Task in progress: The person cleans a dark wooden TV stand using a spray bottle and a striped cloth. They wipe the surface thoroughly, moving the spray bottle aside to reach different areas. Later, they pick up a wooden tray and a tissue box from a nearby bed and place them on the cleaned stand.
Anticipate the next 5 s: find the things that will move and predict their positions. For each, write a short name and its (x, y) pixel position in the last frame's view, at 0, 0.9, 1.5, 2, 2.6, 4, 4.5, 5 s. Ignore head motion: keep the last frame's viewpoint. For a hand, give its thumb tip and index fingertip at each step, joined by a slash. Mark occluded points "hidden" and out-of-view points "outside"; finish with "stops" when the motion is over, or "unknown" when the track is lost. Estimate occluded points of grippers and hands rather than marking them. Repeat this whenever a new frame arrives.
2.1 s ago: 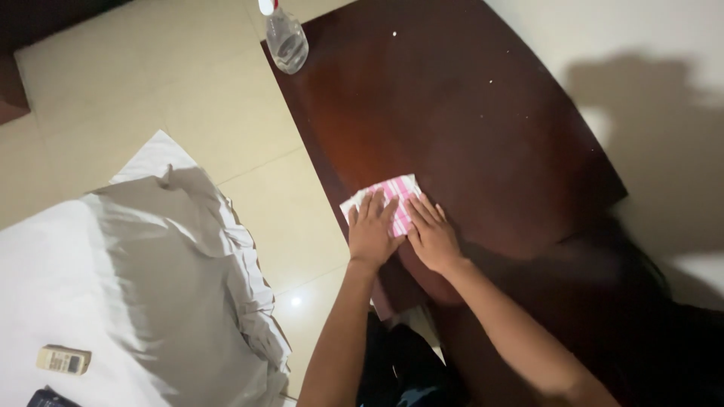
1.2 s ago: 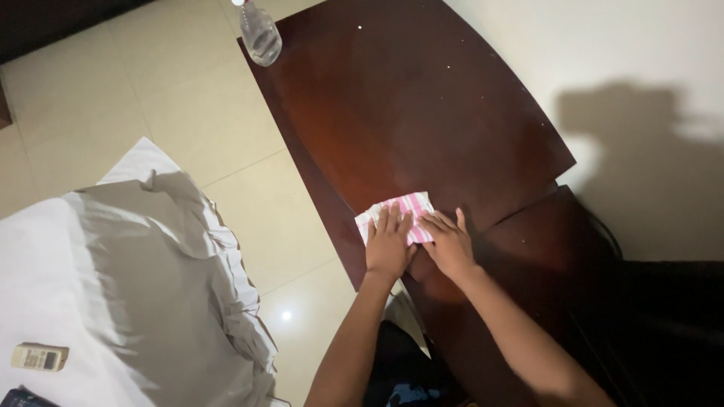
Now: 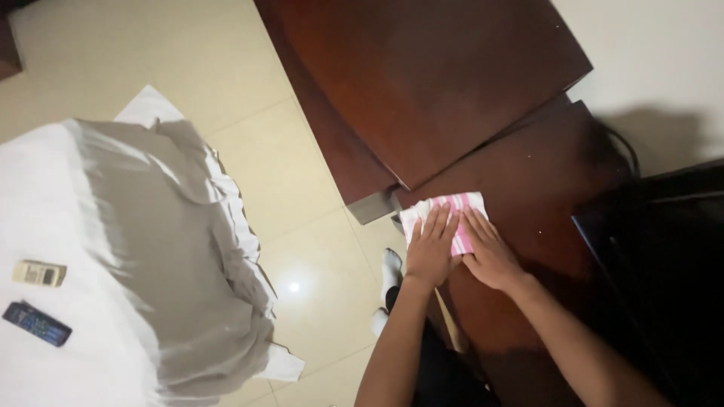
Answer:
pink and white striped cloth: (446, 226) (445, 210) (444, 205) (446, 222) (450, 234) (427, 144) (454, 59) (440, 41)
left hand: (460, 261)/(455, 215) (462, 238)/(453, 197) (457, 229)/(451, 193) (462, 247)/(454, 207) (451, 275)/(456, 225) (388, 141)/(384, 111) (399, 125)/(392, 97) (402, 125)/(396, 98)
right hand: (468, 250)/(461, 214) (465, 235)/(460, 195) (454, 223)/(458, 190) (455, 241)/(461, 205) (454, 266)/(462, 220) (438, 162)/(424, 136) (440, 83)/(451, 55) (430, 63)/(435, 34)

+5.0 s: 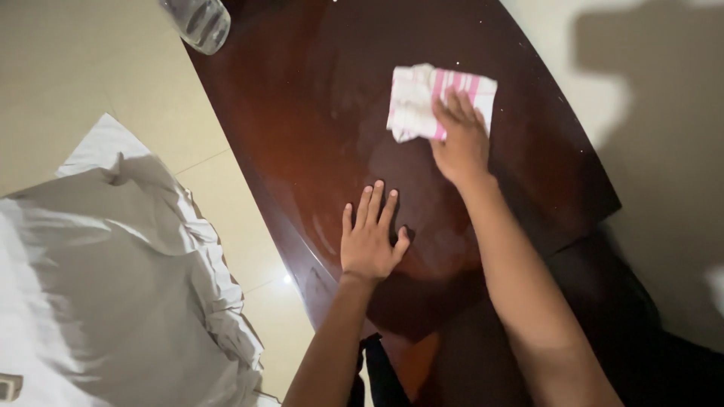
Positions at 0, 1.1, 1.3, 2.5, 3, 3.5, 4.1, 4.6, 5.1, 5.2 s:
pink and white striped cloth: (441, 104) (456, 154) (492, 125) (517, 213) (478, 184) (484, 206) (456, 260) (453, 163) (419, 75) (417, 77)
right hand: (430, 132)/(434, 96) (458, 184)/(446, 151) (484, 157)/(481, 121) (516, 239)/(513, 208) (472, 205)/(477, 174) (485, 234)/(475, 201) (462, 284)/(454, 253) (447, 185)/(446, 151) (407, 105)/(412, 68) (407, 105)/(411, 68)

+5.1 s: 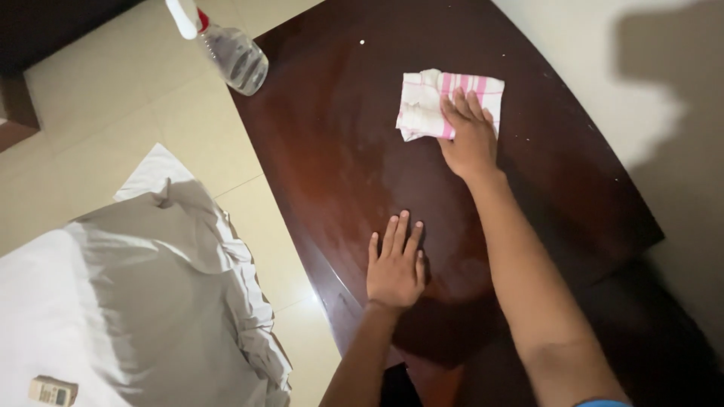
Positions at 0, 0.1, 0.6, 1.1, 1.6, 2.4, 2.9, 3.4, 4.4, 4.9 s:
pink and white striped cloth: (450, 106) (447, 109) (441, 217) (420, 294) (368, 285) (363, 224) (373, 210) (394, 156) (413, 155) (400, 199)
left hand: (419, 253)/(416, 222) (418, 255)/(416, 224) (420, 255)/(403, 233) (389, 334)/(383, 287) (345, 330)/(339, 290) (361, 267)/(361, 217) (388, 241)/(377, 194) (413, 189)/(407, 139) (426, 190)/(425, 137) (422, 232)/(409, 182)
right hand: (436, 136)/(442, 100) (437, 136)/(442, 100) (432, 244)/(433, 210) (422, 315)/(414, 283) (383, 309)/(363, 278) (382, 271)/(393, 226) (438, 193)/(448, 163) (444, 201)/(457, 169) (444, 201)/(458, 172) (458, 188)/(464, 156)

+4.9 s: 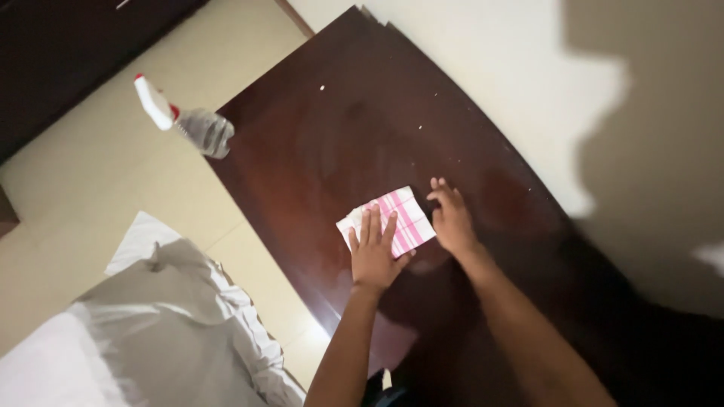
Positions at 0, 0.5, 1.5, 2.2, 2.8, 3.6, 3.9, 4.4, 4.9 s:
pink and white striped cloth: (386, 226) (383, 275) (475, 392) (513, 399) (547, 378) outside outside outside outside
left hand: (412, 252)/(392, 209) (403, 315)/(380, 267) outside/(469, 394) outside/(504, 399) outside/(543, 383) outside outside outside outside
right hand: (436, 207)/(435, 178) (400, 311)/(392, 268) outside/(492, 385) outside/(511, 394) outside/(544, 371) outside outside outside outside

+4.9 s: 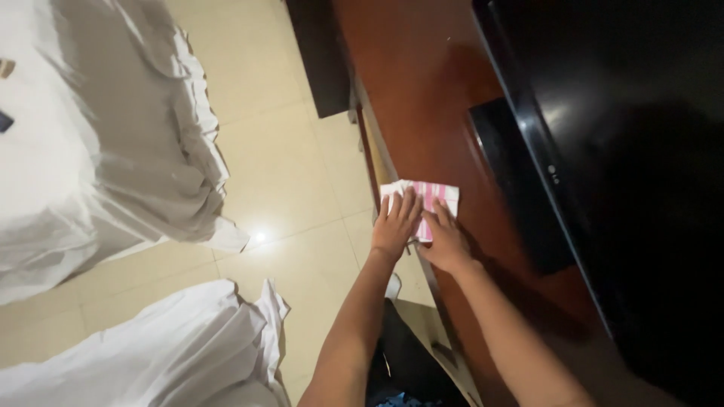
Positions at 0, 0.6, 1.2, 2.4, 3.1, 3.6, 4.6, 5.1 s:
pink and white striped cloth: (420, 210) (308, 222) (1, 166) outside outside outside outside outside
left hand: (413, 220)/(417, 195) (297, 233)/(289, 211) (6, 175)/(3, 166) outside outside outside outside outside
right hand: (418, 246)/(421, 208) (329, 221)/(307, 212) (87, 151)/(30, 145) outside outside outside outside outside

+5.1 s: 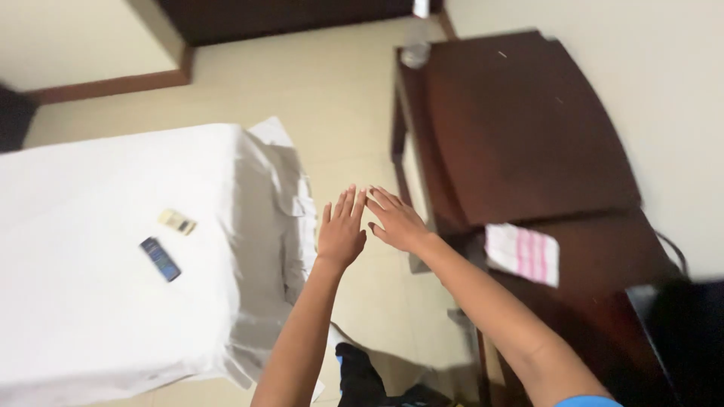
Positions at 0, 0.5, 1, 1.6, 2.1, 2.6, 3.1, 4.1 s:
left hand: (359, 232)/(362, 190) (242, 198)/(217, 162) (207, 157)/(185, 127) (252, 64)/(233, 34) (238, 25)/outside (200, 4)/outside (98, 6)/outside (9, 47)/outside
right hand: (370, 225)/(366, 197) (246, 188)/(226, 164) (208, 153)/(193, 135) (249, 56)/(235, 40) (242, 23)/(228, 15) outside (94, 2)/outside (9, 40)/outside

